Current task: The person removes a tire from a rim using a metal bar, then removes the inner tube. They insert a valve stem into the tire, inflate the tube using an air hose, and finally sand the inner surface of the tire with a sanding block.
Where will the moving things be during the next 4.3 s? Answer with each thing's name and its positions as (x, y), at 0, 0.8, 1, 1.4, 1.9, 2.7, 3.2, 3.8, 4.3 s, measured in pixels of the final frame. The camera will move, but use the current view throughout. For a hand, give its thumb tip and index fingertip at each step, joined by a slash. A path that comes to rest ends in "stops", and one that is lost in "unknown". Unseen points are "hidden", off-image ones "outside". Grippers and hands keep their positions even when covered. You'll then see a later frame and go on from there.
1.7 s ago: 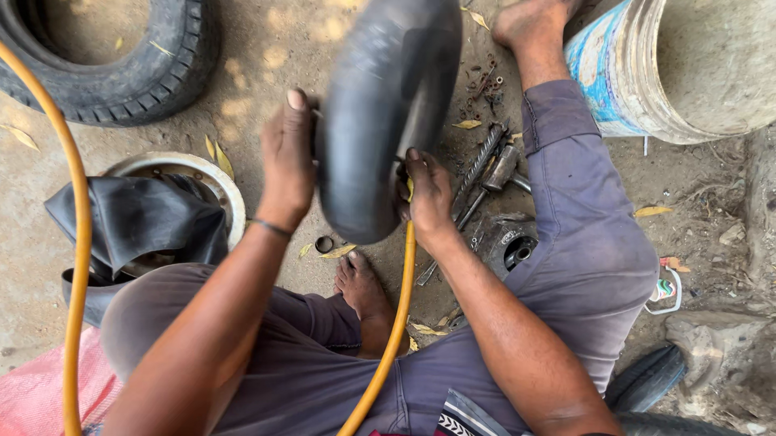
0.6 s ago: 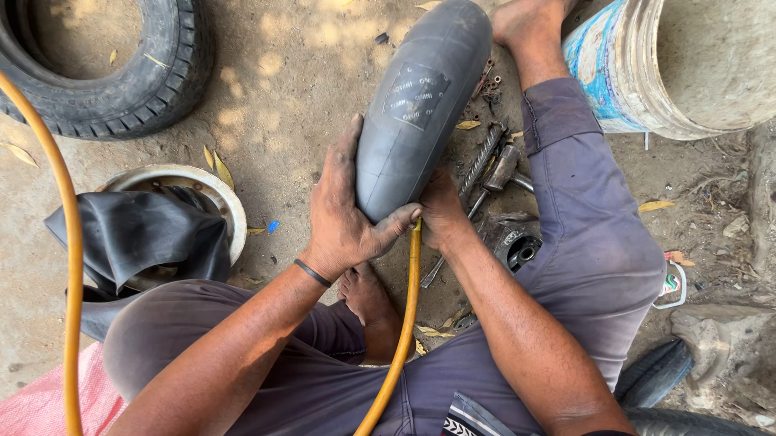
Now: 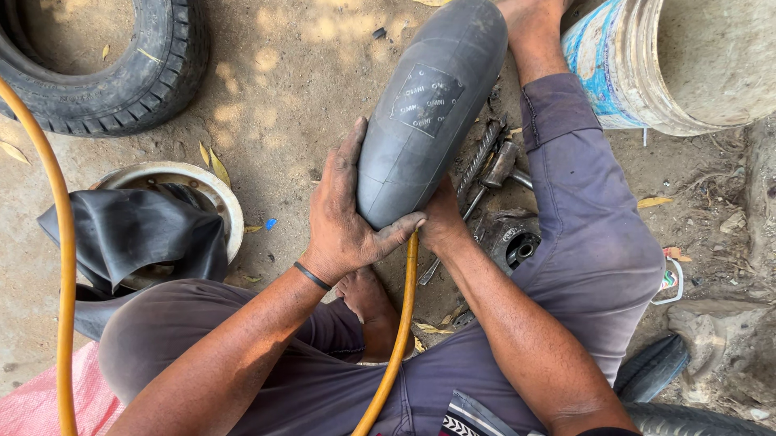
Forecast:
inflated black inner tube with blue stripe: (428, 111) (428, 107) (427, 111) (423, 114) (419, 119) (405, 102) (379, 112) (404, 129) (417, 127)
yellow air hose: (399, 345) (396, 347) (395, 347) (395, 345) (394, 348) (423, 350) (410, 369) stops
left hand: (421, 220)/(356, 124) (421, 223)/(350, 119) (416, 221)/(348, 120) (409, 217)/(341, 119) (399, 212)/(334, 118) (354, 120)/(365, 83) (337, 118)/(366, 90) (349, 114)/(366, 78) (422, 172)/(379, 78)
right hand: (406, 173)/(409, 153) (420, 166)/(411, 150) (425, 164)/(412, 148) (418, 163)/(414, 150) (415, 161)/(401, 160) (441, 168)/(467, 147) (412, 269)/(452, 170) (414, 267)/(489, 147) (483, 251)/(522, 132)

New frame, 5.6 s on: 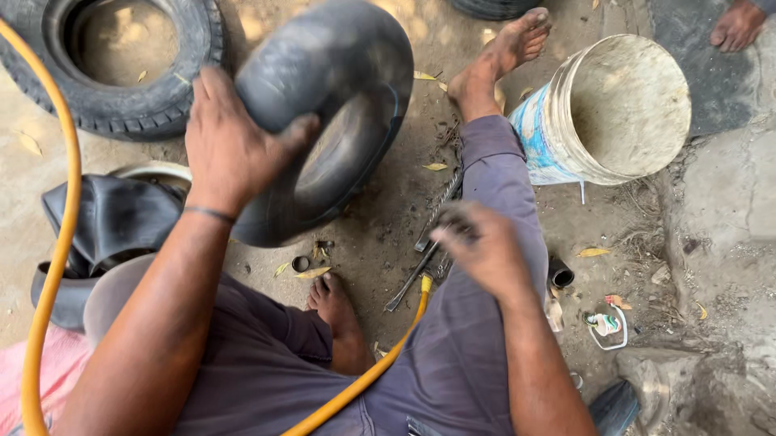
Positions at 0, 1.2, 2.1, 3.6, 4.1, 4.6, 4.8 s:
inflated black inner tube with blue stripe: (318, 121) (278, 156) (286, 168) (325, 231) (338, 224) stops
left hand: (310, 121)/(232, 68) (268, 155)/(181, 112) (292, 176)/(190, 120) (264, 218)/(264, 151) (244, 168)/(255, 143) (274, 197)/(259, 148) (275, 199)/(261, 149)
right hand: (447, 234)/(454, 213) (359, 262)/(359, 219) (582, 318)/(572, 312) (427, 147)/(426, 133) (421, 136)/(426, 128) (429, 139)/(430, 129) (427, 142)/(429, 129)

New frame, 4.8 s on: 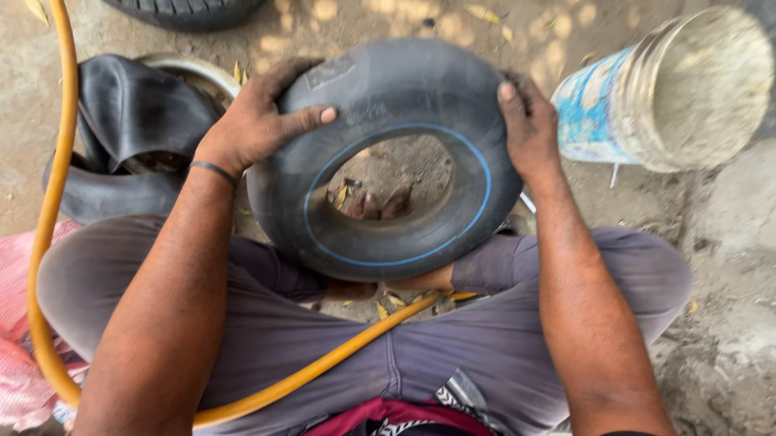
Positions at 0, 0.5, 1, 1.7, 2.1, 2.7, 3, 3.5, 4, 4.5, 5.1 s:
inflated black inner tube with blue stripe: (386, 160) (388, 168) (400, 168) (349, 153) (265, 86) (285, 76) (289, 82) (310, 86) (308, 91) (304, 141) (303, 141)
small red and yellow tool bucket: hidden hidden (371, 18) (445, 20) (480, 89) stops
green cloth: hidden hidden (383, 30) (383, 30) (474, 106) (503, 116) (590, 145) (540, 166) stops
wooden sanding block with reddish sandpaper: hidden hidden hidden hidden hidden hidden (456, 102) (456, 102) (456, 98) (482, 110) (412, 144)
left hand: (336, 121)/(321, 61) (343, 127)/(320, 64) (339, 164)/(319, 70) (273, 178)/(237, 45) (240, 119)/(146, 3) (290, 66)/outside (294, 70)/outside (319, 68)/outside (314, 85)/outside (281, 146)/(199, 118) (409, 196)/(382, 130)
right hand: (505, 89)/(502, 76) (506, 59)/(524, 30) (427, 71)/(420, 36) (487, 112)/(480, 96) (476, 130)/(487, 115) (524, 125)/(510, 94) (599, 156)/(599, 124) (467, 118)/(481, 85) (446, 118)/(483, 89) (453, 147)/(482, 88) (400, 161)/(416, 119)

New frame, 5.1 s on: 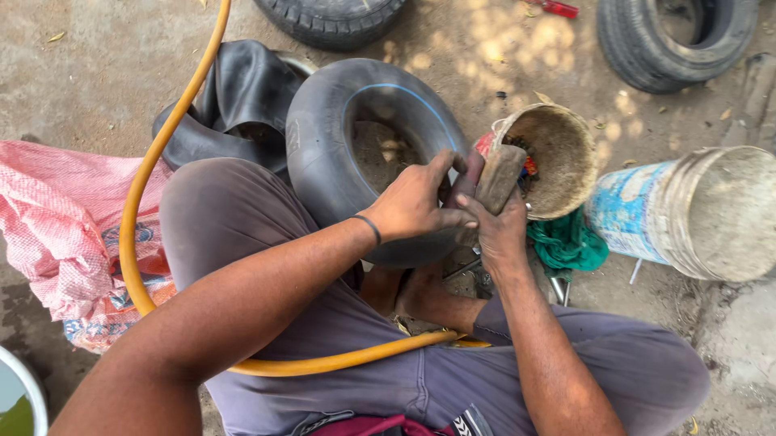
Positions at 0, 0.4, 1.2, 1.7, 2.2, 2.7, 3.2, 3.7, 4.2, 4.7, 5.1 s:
inflated black inner tube with blue stripe: (378, 160) (378, 160) (378, 160) (378, 160) (379, 161) (382, 115) (403, 172) (387, 162) (410, 182) (424, 190) (428, 193)
wooden sanding block with reddish sandpaper: (489, 179) (470, 179) (467, 177) (486, 188) (458, 198) (441, 217) (555, 201) (513, 198) (549, 232) (572, 225) (591, 196)
left hand: (470, 223)/(462, 164) (436, 186)/(448, 146) (440, 181)/(451, 154) (448, 241)/(477, 181) (338, 118)/(284, 85) (355, 105)/(345, 0) (472, 187)/(540, 153) (403, 90)/(404, 52) (452, 111)/(459, 87) (492, 170)/(501, 106) (527, 174)/(503, 126)
right hand: (464, 195)/(486, 166) (459, 191)/(467, 167) (481, 167)/(477, 154) (533, 171)/(497, 160) (451, 183)/(455, 161) (433, 197)/(447, 153) (573, 179)/(599, 133) (515, 174)/(510, 155) (556, 205)/(556, 189) (563, 210)/(577, 192) (588, 187)/(602, 187)

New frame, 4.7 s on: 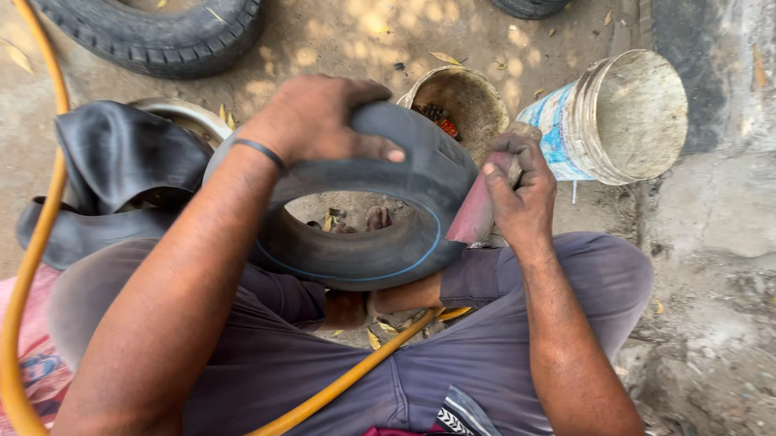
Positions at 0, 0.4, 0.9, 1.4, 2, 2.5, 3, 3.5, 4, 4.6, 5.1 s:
inflated black inner tube with blue stripe: (346, 196) (352, 194) (356, 195) (357, 193) (361, 196) stops
wooden sanding block with reddish sandpaper: (487, 191) (496, 159) (529, 159) (423, 222) (519, 159) (487, 190) (435, 209) (511, 158) (512, 176) (484, 171) (527, 159)
left hand: (394, 164)/(384, 92) (431, 154)/(395, 110) (431, 130)/(392, 111) (437, 129)/(392, 113) (442, 131)/(396, 113) (449, 133)/(402, 122) (452, 134)/(403, 124) (452, 132)/(401, 121) (453, 136)/(404, 125) (449, 131)/(398, 125) (447, 126)/(398, 123)
right hand: (479, 175)/(486, 152) (494, 145)/(508, 140) (533, 133)/(553, 122) (476, 167)/(507, 144) (521, 134)/(537, 126) (501, 159)/(518, 145) (469, 171)/(483, 149) (516, 146)/(526, 138) (524, 148)/(528, 142) (499, 150)/(508, 139) (538, 140)/(555, 131)

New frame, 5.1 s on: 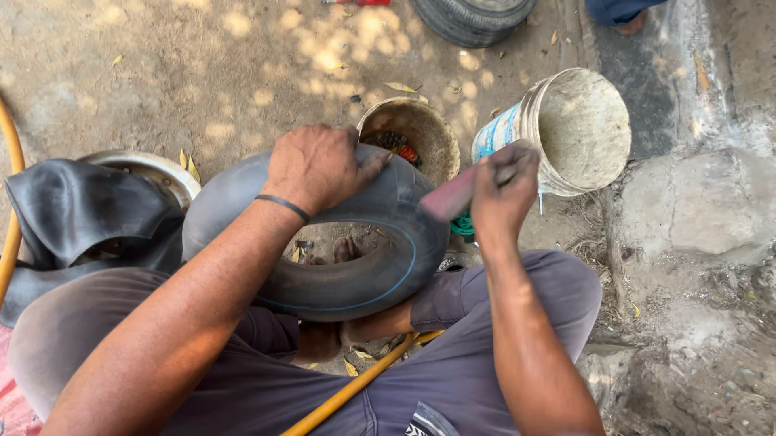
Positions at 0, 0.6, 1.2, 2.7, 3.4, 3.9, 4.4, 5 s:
wooden sanding block with reddish sandpaper: (470, 184) (409, 217) (425, 229) (442, 210) (468, 188) (390, 250) (419, 207) (425, 220)
right hand: (477, 166)/(493, 156) (428, 188)/(452, 166) (446, 193)/(458, 174) (461, 173)/(470, 175) (473, 170)/(487, 164) (434, 194)/(446, 177) (437, 182)/(445, 174) (446, 185)/(455, 175)

